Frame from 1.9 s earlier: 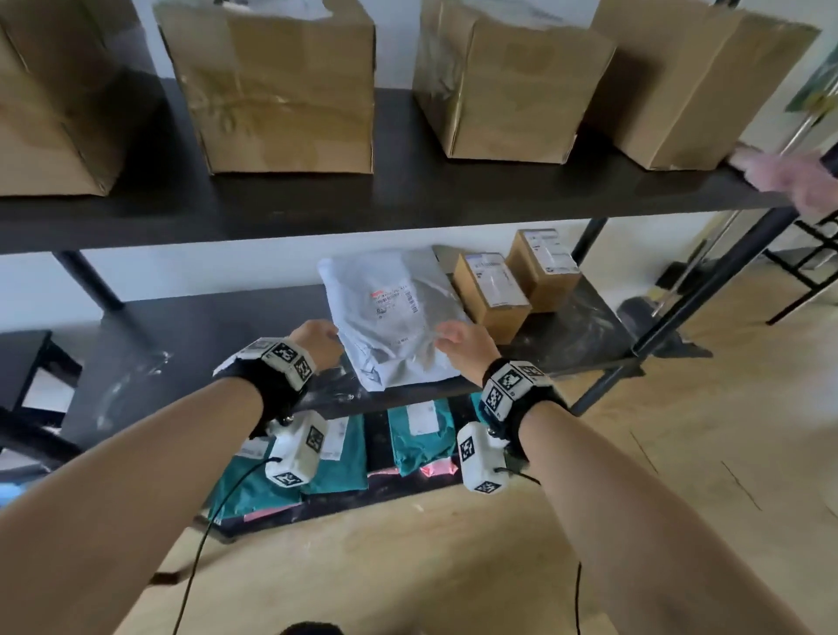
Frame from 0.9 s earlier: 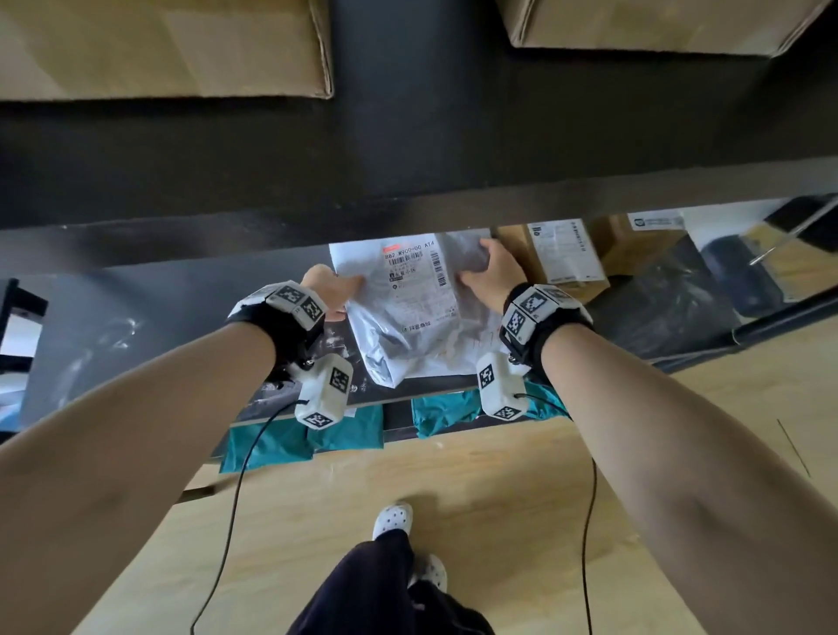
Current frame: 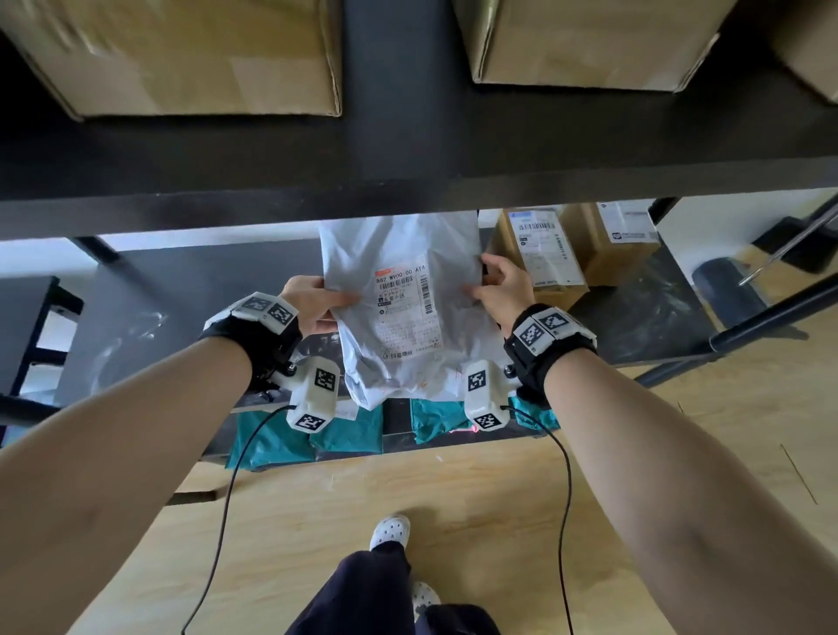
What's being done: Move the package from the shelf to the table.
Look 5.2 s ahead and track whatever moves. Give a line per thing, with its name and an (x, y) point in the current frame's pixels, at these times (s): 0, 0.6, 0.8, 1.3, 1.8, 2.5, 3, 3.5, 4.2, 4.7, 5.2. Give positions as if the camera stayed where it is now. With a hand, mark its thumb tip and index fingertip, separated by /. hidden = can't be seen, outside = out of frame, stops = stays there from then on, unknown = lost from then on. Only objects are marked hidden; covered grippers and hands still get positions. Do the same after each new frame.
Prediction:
gray plastic mailer bag: (405, 305) (330, 412) (245, 482) outside outside outside outside outside outside stops
left hand: (360, 301)/(352, 295) (261, 437)/(252, 415) (156, 528)/(149, 493) outside outside outside outside outside outside outside (165, 488)/(164, 486)
right hand: (465, 290)/(479, 257) (405, 391)/(410, 347) (330, 454)/(326, 407) outside outside outside outside outside outside outside (243, 568)/(290, 530)

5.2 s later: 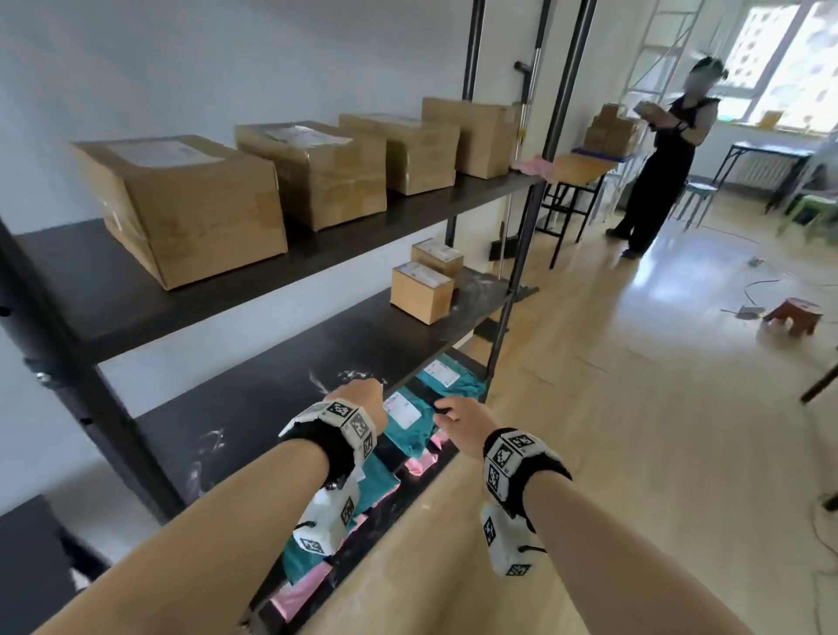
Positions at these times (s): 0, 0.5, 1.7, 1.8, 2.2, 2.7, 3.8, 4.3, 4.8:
small cardboard box with label: (420, 292) (420, 292) (428, 295) (429, 293) (438, 297) (423, 391) outside outside outside
left hand: (373, 409)/(369, 414) (417, 331)/(408, 334) (425, 282)/(412, 286) (428, 282)/(411, 285) (446, 298)/(423, 297) (439, 396)/(415, 400) outside outside outside
right hand: (433, 415)/(433, 406) (475, 322)/(472, 320) (435, 280)/(426, 279) (438, 280)/(428, 278) (459, 287)/(441, 277) (458, 383)/(422, 360) outside outside outside

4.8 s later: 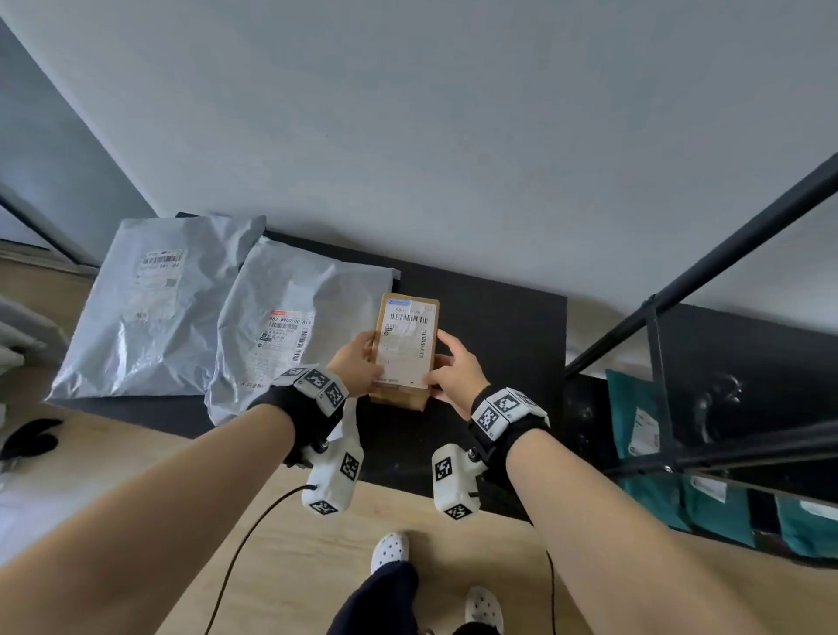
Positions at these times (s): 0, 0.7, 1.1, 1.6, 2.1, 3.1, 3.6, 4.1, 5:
left hand: (380, 376)/(376, 337) (545, 488)/(544, 473) outside outside outside outside outside outside outside
right hand: (424, 383)/(431, 332) (618, 528)/(606, 485) outside outside outside outside outside outside outside

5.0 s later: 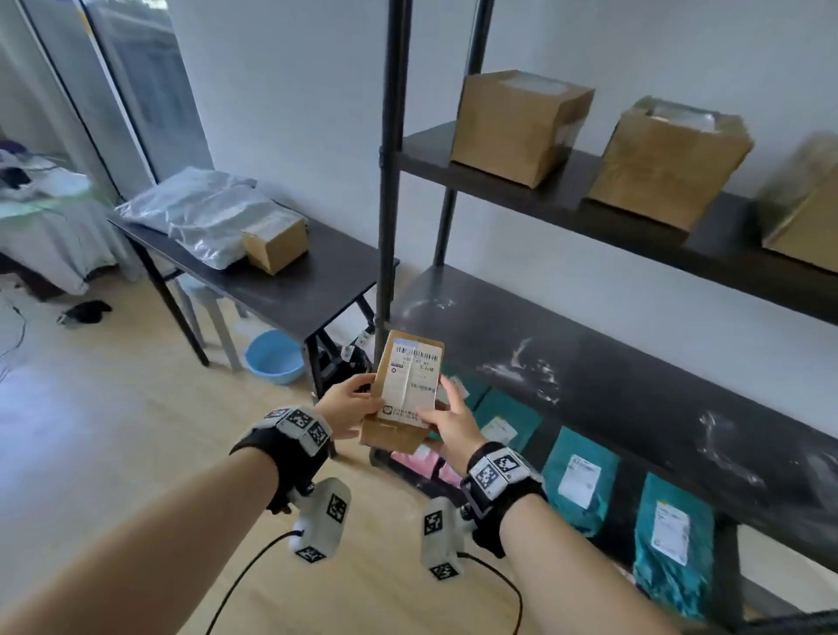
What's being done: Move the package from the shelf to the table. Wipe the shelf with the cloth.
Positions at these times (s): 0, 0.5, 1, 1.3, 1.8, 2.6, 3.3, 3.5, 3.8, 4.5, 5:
small cardboard box with label: (405, 389) (310, 306) (289, 244) (286, 225) (281, 217) (264, 231) hidden hidden hidden hidden hidden
left hand: (383, 403)/(382, 380) (296, 325)/(299, 312) (276, 264)/(283, 260) (280, 254)/(287, 249) (282, 247)/(291, 241) (344, 347)/(355, 353) (663, 417)/(656, 418) (821, 409)/(805, 412) outside outside outside
right hand: (416, 414)/(433, 375) (326, 335)/(343, 308) (301, 276)/(318, 256) (296, 262)/(320, 247) (296, 258)/(321, 245) (373, 365)/(381, 372) (694, 493)/(688, 519) outside outside outside outside

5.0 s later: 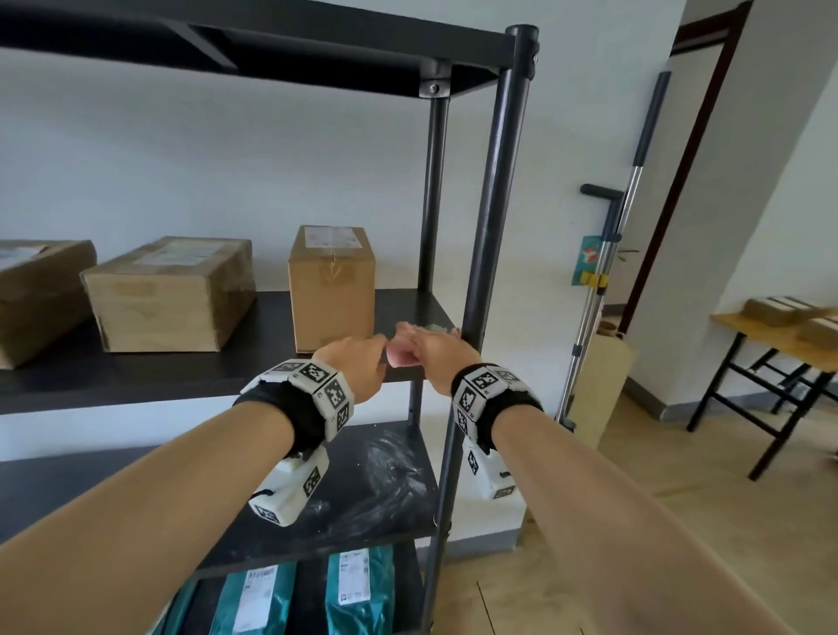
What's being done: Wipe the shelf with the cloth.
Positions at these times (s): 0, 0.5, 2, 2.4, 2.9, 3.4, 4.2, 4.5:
pink cloth: (403, 348) (405, 368) (395, 469) (356, 500) (377, 446) (356, 453) (387, 470) (349, 467)
left hand: (384, 361)/(384, 350) (351, 404)/(360, 386) (321, 500)/(324, 489) (294, 500)/(296, 491) (308, 491)/(306, 482) (317, 467)/(315, 464) (294, 477)/(296, 473) (287, 484)/(293, 480)
right hand: (426, 361)/(408, 337) (421, 372)/(415, 380) (394, 493)/(392, 457) (358, 535)/(353, 490) (372, 468)/(378, 439) (351, 479)/(354, 445) (377, 498)/(389, 459) (345, 494)/(351, 457)

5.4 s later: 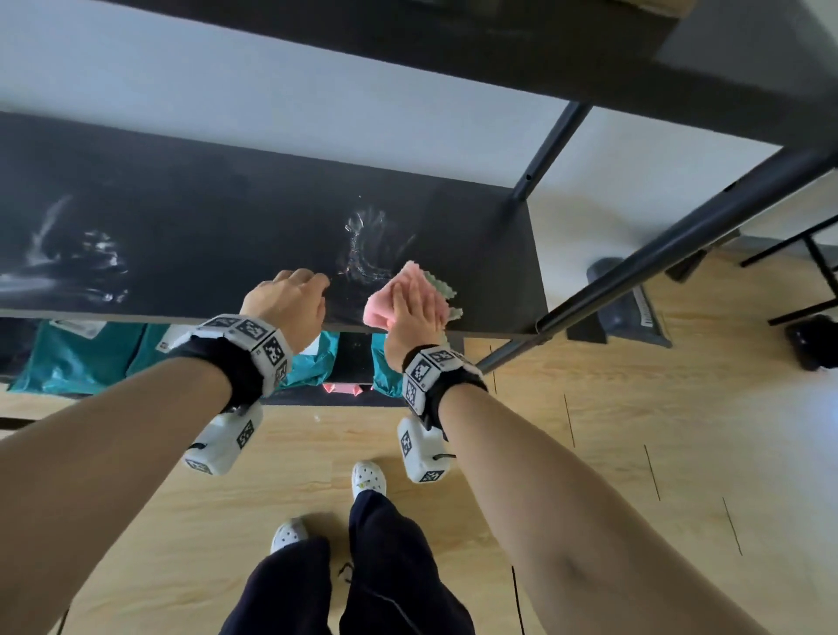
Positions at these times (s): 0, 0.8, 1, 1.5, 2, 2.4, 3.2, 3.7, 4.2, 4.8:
pink cloth: (409, 299) (399, 314) (344, 291) (379, 214) (400, 264) (376, 193) (394, 185) (498, 244) (418, 201) (301, 223)
left hand: (322, 291)/(324, 282) (275, 326)/(282, 310) (264, 310)/(272, 293) (288, 282)/(290, 275) (289, 282)/(291, 271) (274, 260)/(276, 255) (273, 255)/(275, 246) (293, 245)/(292, 235) (275, 257)/(273, 250) (248, 239)/(245, 231)
right hand: (409, 341)/(404, 279) (392, 348)/(395, 292) (335, 327)/(335, 271) (366, 249)/(374, 198) (387, 284)/(394, 247) (371, 239)/(371, 178) (385, 214)/(390, 170) (479, 266)/(509, 230) (407, 223)/(418, 186) (305, 252)/(284, 211)

